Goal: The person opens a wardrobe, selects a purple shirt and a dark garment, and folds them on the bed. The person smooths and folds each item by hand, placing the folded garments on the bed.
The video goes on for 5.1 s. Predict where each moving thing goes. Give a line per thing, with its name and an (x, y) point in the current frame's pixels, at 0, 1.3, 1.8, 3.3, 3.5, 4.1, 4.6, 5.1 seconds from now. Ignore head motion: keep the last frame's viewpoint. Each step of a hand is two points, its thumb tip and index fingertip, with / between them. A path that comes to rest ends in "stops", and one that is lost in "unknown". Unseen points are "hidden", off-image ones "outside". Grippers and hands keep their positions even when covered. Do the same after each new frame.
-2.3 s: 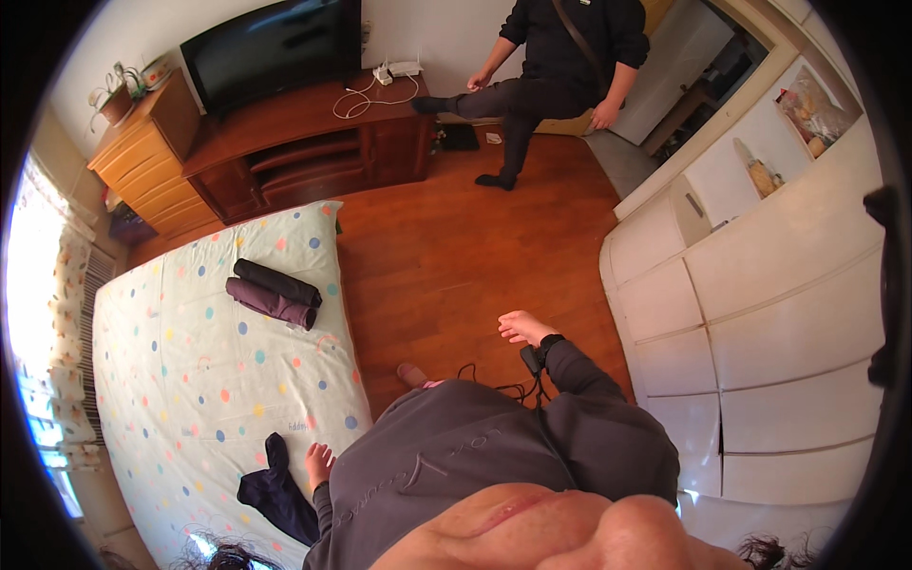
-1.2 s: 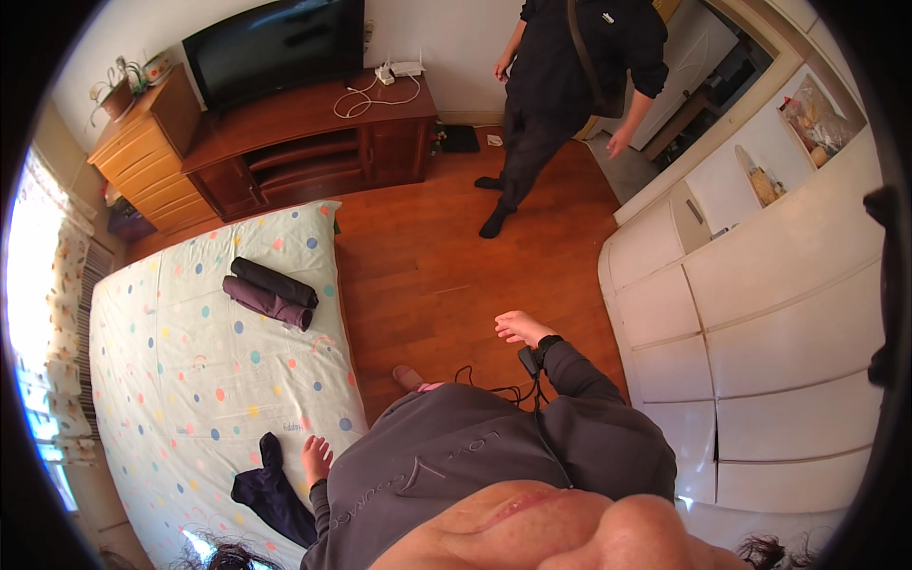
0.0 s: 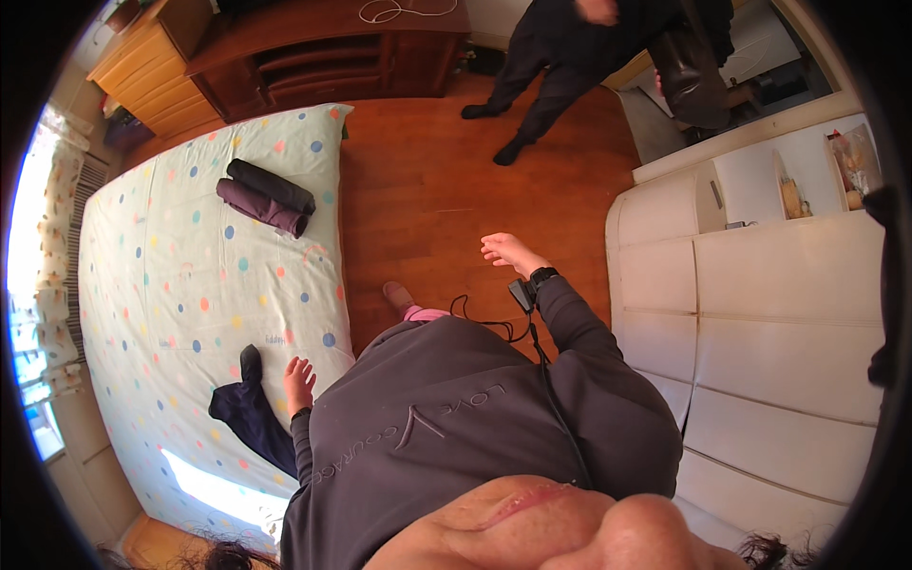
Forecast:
navy blue shirt: (251, 412) (251, 412) (251, 412) (251, 412) (250, 446) (257, 461) (217, 459) (200, 477)
left hand: (299, 360)/(298, 356) (302, 364)/(301, 360) (304, 367)/(303, 363) (317, 435)/(314, 435) (321, 436)/(320, 432) (292, 440)/(284, 436) (282, 386)/(256, 395) (212, 395)/(203, 381)
right hand: (486, 242)/(483, 241) (476, 240)/(473, 240) (471, 238)/(469, 238) (308, 354)/(295, 345) (272, 387)/(247, 372) (291, 372)/(286, 369) (261, 367)/(259, 369) (234, 366)/(227, 361)

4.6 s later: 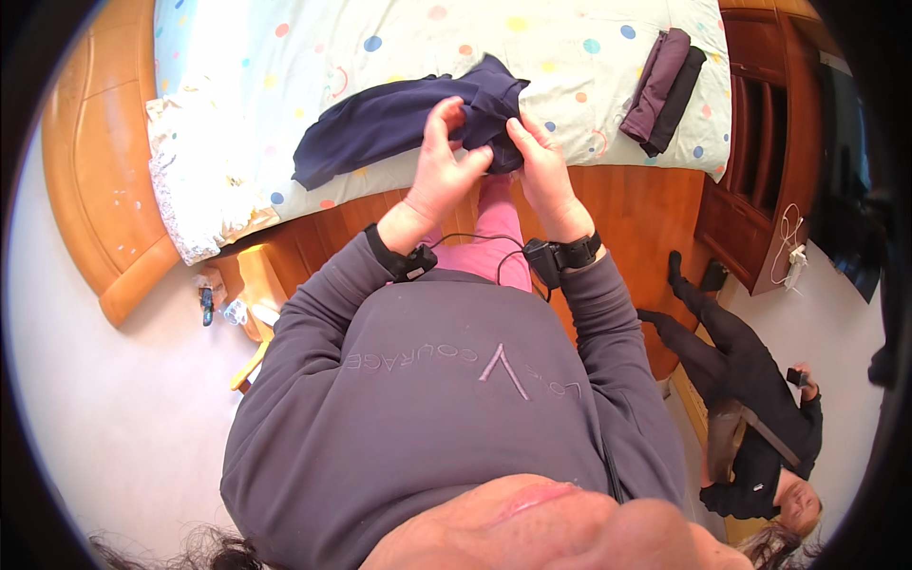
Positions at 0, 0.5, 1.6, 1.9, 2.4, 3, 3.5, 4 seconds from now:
navy blue shirt: (410, 120) (505, 173) (596, 288) (639, 279) (620, 293) (485, 259) (577, 119) outside
left hand: (487, 154)/(461, 100) (527, 77)/(555, 63) (713, 135)/(719, 123) unknown
right hand: (515, 119)/(501, 104) (580, 141)/(564, 100) (774, 190)/(769, 171) (592, 170)/(640, 149) (647, 115)/(682, 99) (699, 211)/(725, 187) (785, 91)/(779, 75) unknown

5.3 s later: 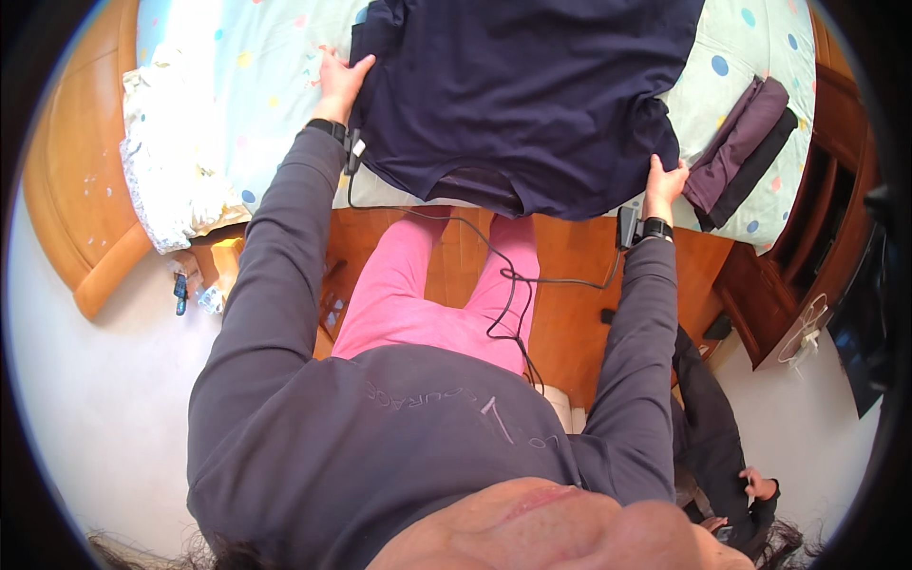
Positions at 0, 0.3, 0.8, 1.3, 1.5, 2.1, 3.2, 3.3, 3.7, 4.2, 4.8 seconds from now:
navy blue shirt: (520, 83) (514, 95) (508, 94) (507, 92) (515, 82) (542, 11) outside outside (540, 3) outside (568, 62)
left hand: (368, 57)/(330, 46) (309, 69)/(310, 68) (403, 162)/(423, 127) (375, 144)/(394, 137) (374, 163)/(390, 158) outside (398, 11)/(379, 2) (396, 18)/(371, 6) outside outside (441, 113)/(468, 84)
right hand: (653, 155)/(679, 158) (673, 186)/(677, 184) (566, 187)/(567, 159) (587, 205)/(575, 183) (590, 231)/(579, 219) (719, 17)/(711, 15) (645, 97)/(655, 94) (640, 100)/(657, 98) (641, 56)/(658, 58) unknown

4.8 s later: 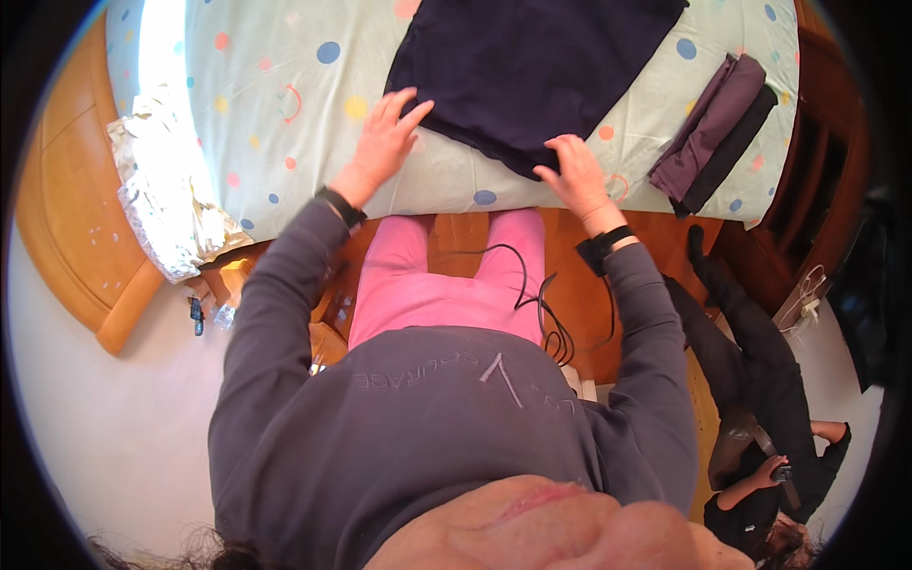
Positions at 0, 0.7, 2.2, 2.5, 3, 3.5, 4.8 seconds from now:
navy blue shirt: (524, 68) (553, 70) (581, 16) (599, 1) outside outside (743, 146)
left hand: (409, 134)/(429, 105) (449, 50)/(465, 31) (469, 27)/(488, 11) outside outside outside (716, 117)/(734, 86)
right hand: (543, 165)/(552, 138) (584, 127)/(594, 113) (599, 95)/(609, 81) (625, 69)/(639, 55) (642, 38)/(660, 19) (628, 2)/outside (680, 172)/(704, 160)

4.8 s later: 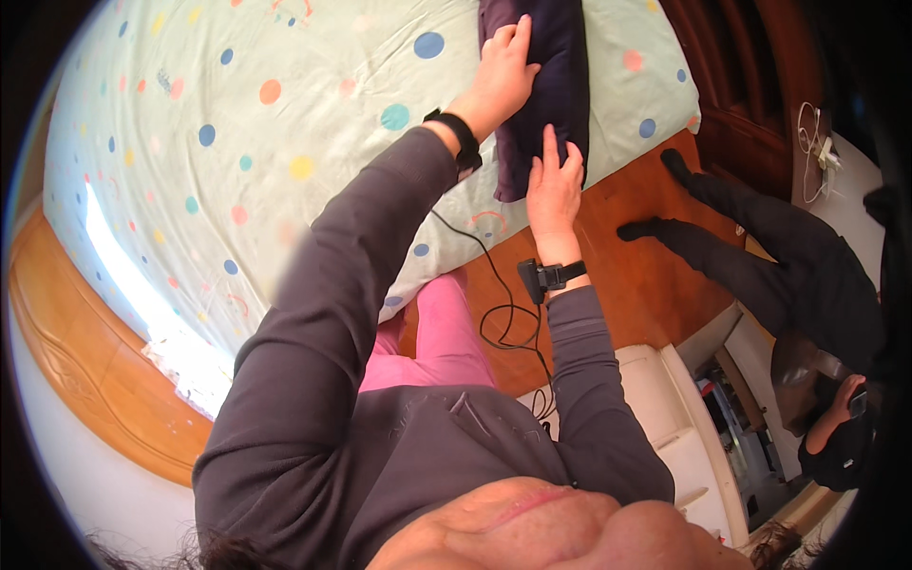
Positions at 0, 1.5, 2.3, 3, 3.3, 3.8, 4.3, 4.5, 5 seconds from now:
navy blue shirt: (549, 88) (591, 221) stops
left hand: (533, 65)/(520, 14) (486, 475)/(502, 454) (573, 481)/(593, 467) (539, 470)/(564, 456) (542, 470)/(563, 455) stops
right hand: (538, 160)/(552, 126) (590, 479)/(595, 466) (621, 531)/(629, 524) (600, 540)/(608, 535) (599, 534)/(607, 529) outside outside outside outside

